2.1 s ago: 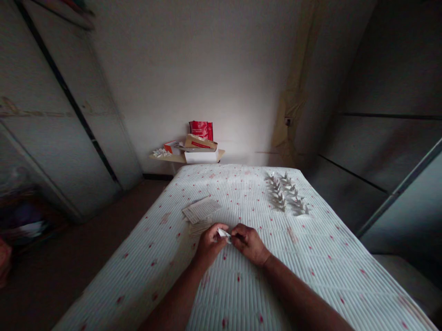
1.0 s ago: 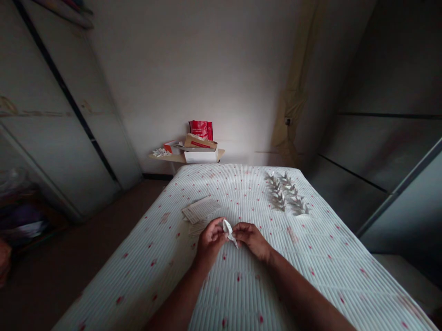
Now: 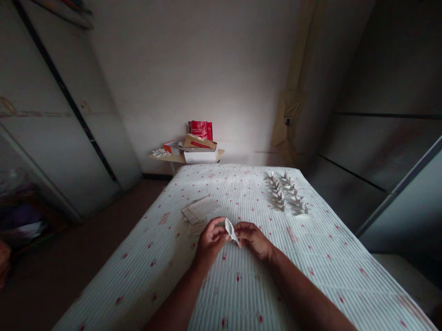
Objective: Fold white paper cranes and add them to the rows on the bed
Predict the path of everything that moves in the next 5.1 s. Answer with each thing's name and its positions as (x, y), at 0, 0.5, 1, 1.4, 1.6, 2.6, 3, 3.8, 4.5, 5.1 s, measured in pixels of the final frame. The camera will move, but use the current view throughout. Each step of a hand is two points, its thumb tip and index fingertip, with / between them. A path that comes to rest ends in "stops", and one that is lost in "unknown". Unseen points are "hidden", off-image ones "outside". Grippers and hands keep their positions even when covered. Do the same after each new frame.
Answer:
left hand: (229, 234)/(225, 220) (228, 235)/(222, 218) (226, 236)/(227, 238) (228, 234)/(228, 234) (231, 232)/(229, 235) (229, 232)/(223, 231) (230, 232)/(228, 231) (230, 229)/(229, 228) (229, 232)/(224, 226) (234, 233)/(233, 231)

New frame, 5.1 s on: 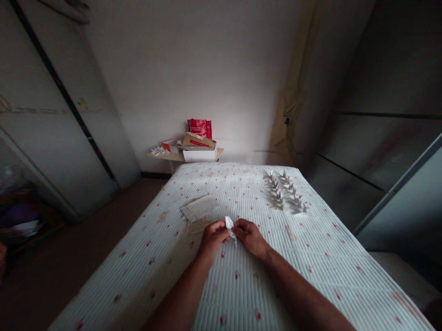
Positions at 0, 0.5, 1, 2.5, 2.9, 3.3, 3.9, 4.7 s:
left hand: (232, 232)/(232, 229) (227, 230)/(226, 230) (228, 232)/(227, 229) (223, 223)/(221, 220) (223, 224)/(222, 221) (226, 227)/(225, 221) (224, 224)/(223, 223) (223, 222)/(224, 225)

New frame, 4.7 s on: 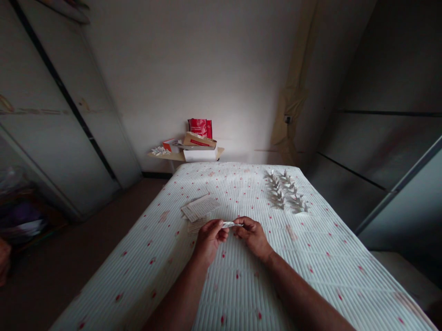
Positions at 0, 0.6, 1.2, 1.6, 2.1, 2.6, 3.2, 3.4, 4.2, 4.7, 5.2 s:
left hand: (224, 222)/(225, 224) (226, 226)/(226, 223) (225, 224)/(225, 229) (227, 224)/(228, 226) (232, 227)/(233, 226) (233, 228)/(234, 225) (231, 227)/(231, 228) stops
right hand: (234, 228)/(234, 226) (237, 227)/(236, 221) (238, 227)/(237, 220) (234, 229)/(236, 224) (236, 225)/(238, 224) (237, 225)/(240, 220) (237, 224)/(241, 224) (237, 226)/(240, 218) (235, 228)/(241, 214) stops

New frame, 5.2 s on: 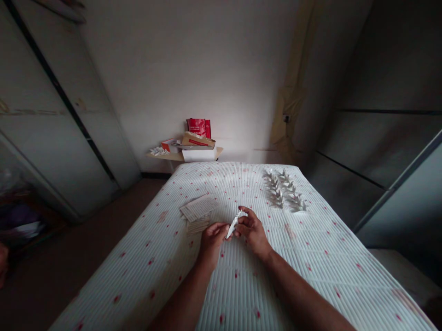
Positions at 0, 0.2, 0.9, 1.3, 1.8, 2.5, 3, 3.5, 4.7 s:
left hand: (228, 225)/(231, 228) (231, 228)/(231, 226) (226, 224)/(226, 224) (228, 226)/(228, 226) (228, 227)/(232, 228) (227, 231)/(230, 229) (226, 228)/(225, 224) (224, 228)/(223, 221) (225, 229)/(222, 218)
right hand: (236, 226)/(240, 210) (236, 226)/(240, 210) (239, 224)/(241, 210) (237, 225)/(233, 222) (239, 222)/(238, 227) (239, 223)/(236, 221) (234, 231)/(232, 221) (226, 240)/(226, 221) (233, 229)/(228, 230)

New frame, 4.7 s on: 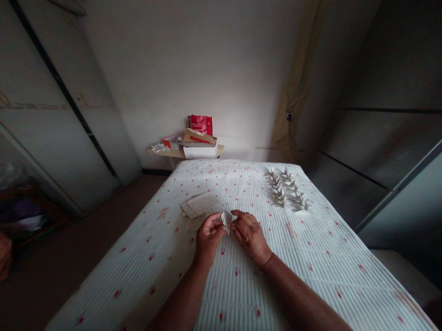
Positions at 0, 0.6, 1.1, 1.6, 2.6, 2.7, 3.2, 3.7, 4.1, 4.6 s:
partly folded white paper crane: (227, 222) (234, 230) (234, 231) (232, 231) (228, 227) stops
left hand: (226, 227)/(223, 216) (233, 235)/(234, 220) (232, 231)/(234, 223) (232, 231)/(233, 224) (231, 228)/(228, 216) (230, 227)/(226, 217) (228, 227)/(224, 219) (227, 230)/(225, 221) (227, 232)/(227, 222) (229, 230)/(228, 227)
right hand: (234, 227)/(229, 228) (241, 221)/(238, 220) (238, 224)/(235, 224) (239, 220)/(238, 222) (234, 230)/(228, 224) (234, 230)/(229, 225) (233, 230)/(228, 225) (231, 228)/(230, 230) (231, 229)/(233, 231) (231, 227)/(235, 230)

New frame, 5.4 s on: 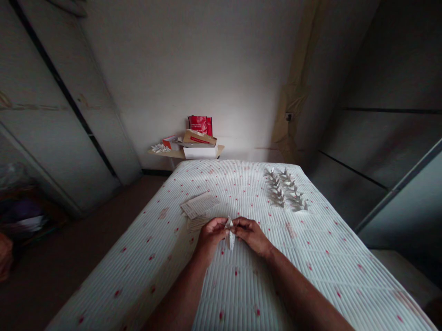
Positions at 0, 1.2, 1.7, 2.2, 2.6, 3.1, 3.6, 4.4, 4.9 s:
partly folded white paper crane: (231, 232) (234, 238) (236, 238) (237, 238) (236, 238) (238, 238) (237, 237) (240, 236) (237, 236)
left hand: (229, 231)/(229, 222) (228, 241)/(234, 220) (232, 246)/(236, 245) (232, 253)/(239, 244) (230, 252)/(240, 242) (230, 256)/(240, 246) (227, 245)/(240, 245) stops
right hand: (231, 229)/(229, 230) (240, 231)/(241, 236) (245, 233)/(246, 229) (246, 231)/(243, 232) (239, 232)/(242, 231) (245, 230)/(244, 229) (243, 237)/(241, 237) (253, 235)/(248, 236) (244, 233)/(242, 232)

